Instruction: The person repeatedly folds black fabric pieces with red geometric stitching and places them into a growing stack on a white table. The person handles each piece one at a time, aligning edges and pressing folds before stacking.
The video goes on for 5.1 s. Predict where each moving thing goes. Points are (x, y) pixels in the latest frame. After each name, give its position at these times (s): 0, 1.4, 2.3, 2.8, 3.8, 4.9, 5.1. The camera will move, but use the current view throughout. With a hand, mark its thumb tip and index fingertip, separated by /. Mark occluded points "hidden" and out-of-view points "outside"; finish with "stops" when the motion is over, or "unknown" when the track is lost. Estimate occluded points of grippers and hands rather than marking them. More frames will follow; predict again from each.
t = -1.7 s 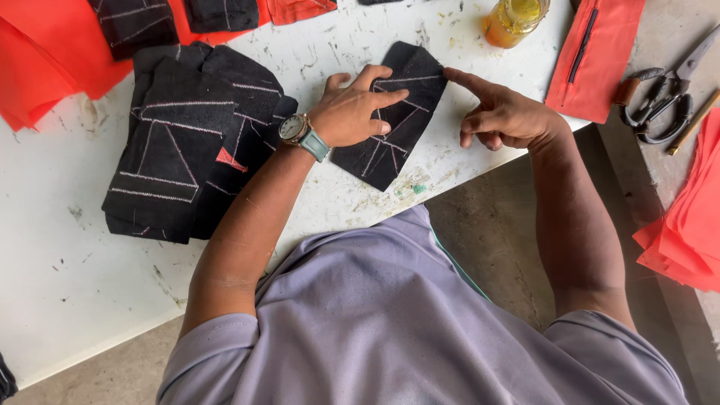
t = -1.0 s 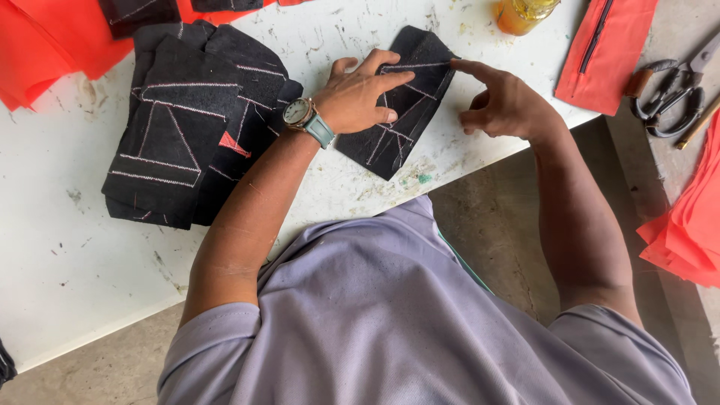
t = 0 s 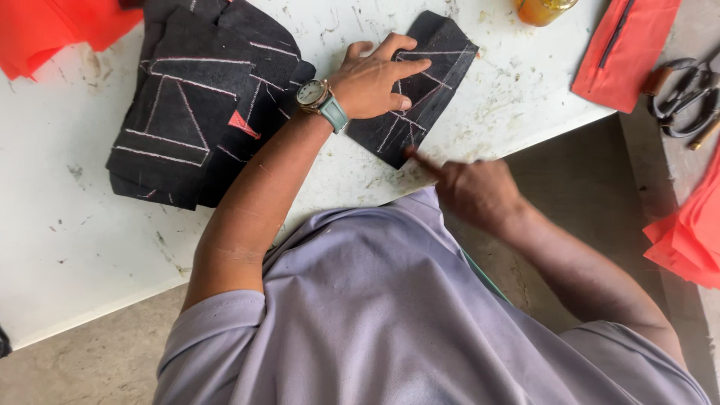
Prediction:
black stitched fabric piece: (414, 89) (417, 79) (419, 83) (418, 83) (419, 85) (414, 36) (415, 41)
left hand: (406, 105)/(425, 65) (410, 98)/(429, 54) (412, 99)/(432, 56) (409, 100)/(427, 60) (419, 103)/(421, 62) (421, 95)/(438, 52) (419, 96)/(436, 54)
right hand: (454, 165)/(439, 147) (473, 133)/(443, 97) (568, 20)/(575, 1) (423, 186)/(418, 144) (521, 89)/(544, 33) (497, 145)/(491, 63) (481, 165)/(467, 85)

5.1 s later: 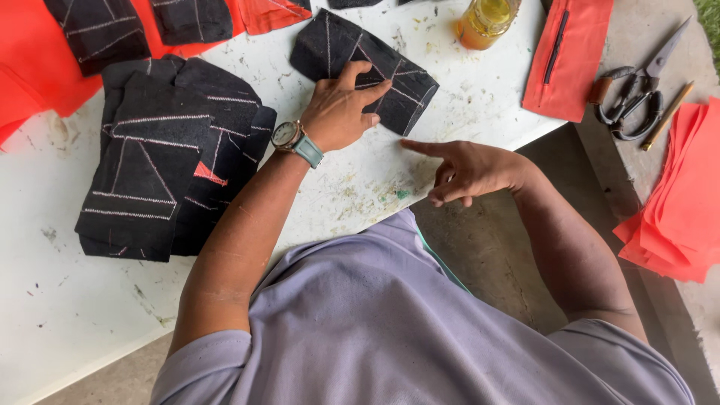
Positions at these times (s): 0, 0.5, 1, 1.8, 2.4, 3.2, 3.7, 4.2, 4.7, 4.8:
black stitched fabric piece: (364, 72) (367, 69) (396, 96) (395, 83) (393, 82) (396, 81) (392, 79) (367, 94) (364, 79) (363, 80)
left hand: (375, 121)/(386, 81) (366, 114)/(385, 79) (394, 104)/(400, 97) (377, 110)/(395, 75) (377, 109)/(394, 75) (383, 110)/(394, 76) (380, 107)/(392, 73) (368, 123)/(368, 91) (379, 114)/(375, 78) (379, 113)/(376, 75)
right hand: (438, 181)/(416, 107) (439, 165)/(412, 110) (494, 59)/(499, 11) (465, 125)/(454, 55) (414, 182)/(388, 130) (435, 153)/(421, 94) (411, 178)/(381, 143) (503, 48)/(506, 27) (487, 78)/(490, 26) (465, 144)/(450, 62)

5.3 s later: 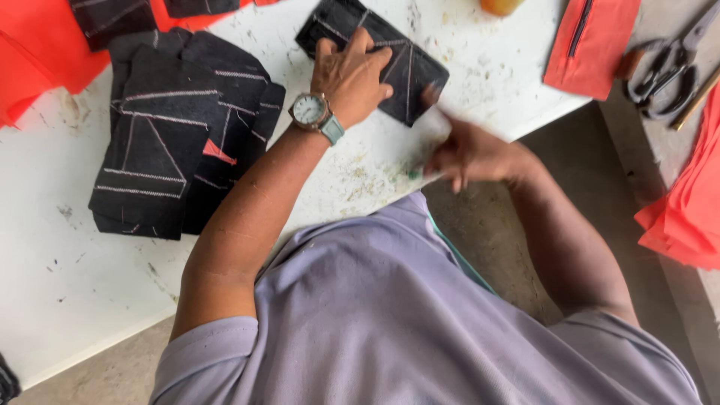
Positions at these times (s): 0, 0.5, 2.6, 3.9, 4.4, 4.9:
black stitched fabric piece: (374, 57) (378, 57) outside (37, 18) stops
black stitched fabric piece: (155, 137) (155, 137) (155, 137) (344, 46) (406, 70) (411, 63)
left hand: (390, 93)/(387, 55) (391, 93)/(389, 54) (67, 12)/outside (320, 33)/outside (391, 92)/(411, 62) (396, 85)/(415, 55)
right hand: (433, 166)/(428, 92) (437, 166)/(425, 95) (450, 85)/(458, 55) (542, 54)/(550, 12) (483, 96)/(473, 31) (448, 167)/(421, 112)

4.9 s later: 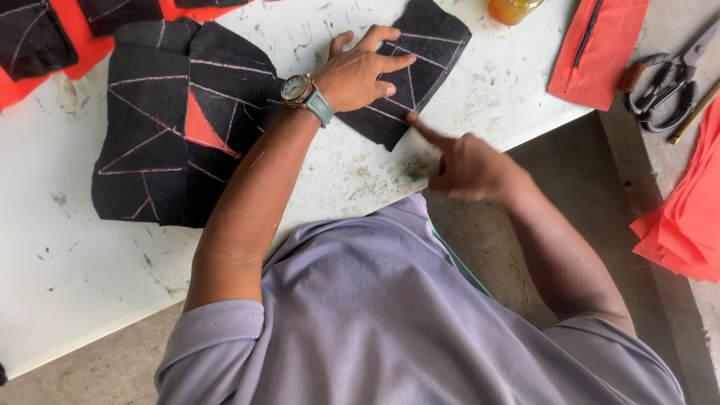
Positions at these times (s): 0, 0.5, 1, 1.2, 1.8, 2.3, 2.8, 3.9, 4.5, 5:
black stitched fabric piece: (406, 72) (404, 71) (404, 74) (404, 73) (406, 71) (396, 62) (389, 63) (393, 61) (393, 67) (397, 70)
left hand: (390, 93)/(410, 64) (390, 93)/(409, 64) (390, 98)/(410, 68) (390, 95)/(411, 65) (396, 93)/(411, 59) (394, 107)/(396, 71) (394, 108)/(411, 81) (392, 113)/(416, 83) (394, 112)/(416, 82) (426, 105)/(405, 80)
right hand: (439, 178)/(414, 121) (475, 98)/(469, 35) (431, 157)/(414, 107) (434, 157)/(393, 124) (440, 151)/(424, 130) (520, 38)/outside (503, 144)/(474, 54) (466, 155)/(441, 116) (481, 114)/(466, 77) (514, 33)/outside

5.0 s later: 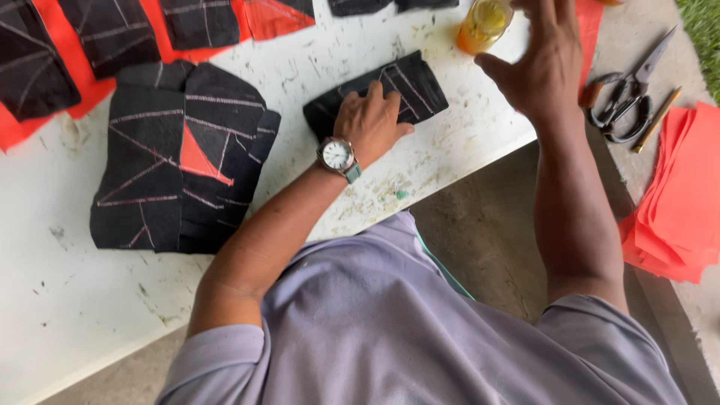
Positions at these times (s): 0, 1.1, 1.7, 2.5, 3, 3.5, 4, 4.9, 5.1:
black stitched fabric piece: (377, 99) (388, 105) (392, 102) (397, 104) (397, 104) (396, 102) (394, 102) (390, 105) (374, 98)
left hand: (407, 131)/(386, 108) (367, 128)/(386, 106) (378, 131)/(388, 99) (379, 125)/(395, 100) (378, 126)/(394, 101) (378, 127)/(393, 102) (377, 125)/(392, 100) (378, 125)/(386, 102) (384, 119)/(366, 109)
right hand: (483, 63)/(515, 12) (539, 55)/(517, 24) (457, 144)/(451, 78) (452, 140)/(441, 83) (416, 186)/(388, 133) (407, 183)/(374, 154) (402, 184)/(365, 159) (471, 100)/(458, 89) (505, 55)/(505, 25)

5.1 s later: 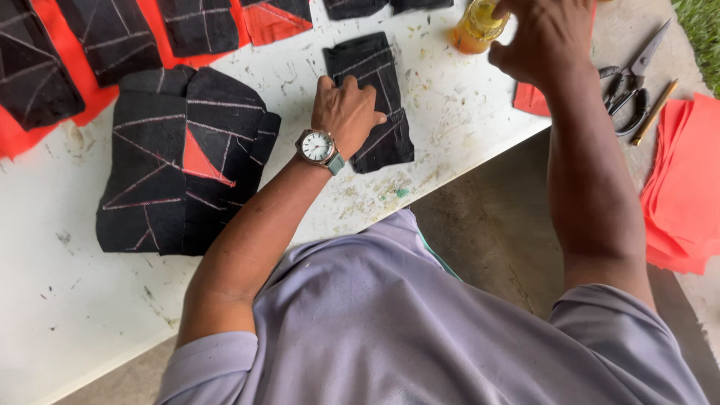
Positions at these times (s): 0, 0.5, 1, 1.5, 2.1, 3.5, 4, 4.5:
black stitched fabric piece: (370, 102) (365, 99) (365, 92) (366, 94) (364, 88) hidden hidden outside
black fabric piece with zigzag stitching: (145, 172) (145, 172) (145, 172) (145, 172) (145, 172) (145, 172) (145, 172) (101, 162)
left hand: (381, 122)/(362, 113) (380, 127)/(367, 108) (381, 127)/(373, 99) (381, 126)/(374, 100) (377, 119)/(372, 90) unknown
right hand: (497, 57)/(496, 29) (493, 53)/(494, 35) (436, 187)/(428, 122) (408, 196)/(407, 125) (443, 172)/(425, 116) (415, 167)/(415, 119) (414, 172)/(409, 134) (432, 137)/(433, 111)

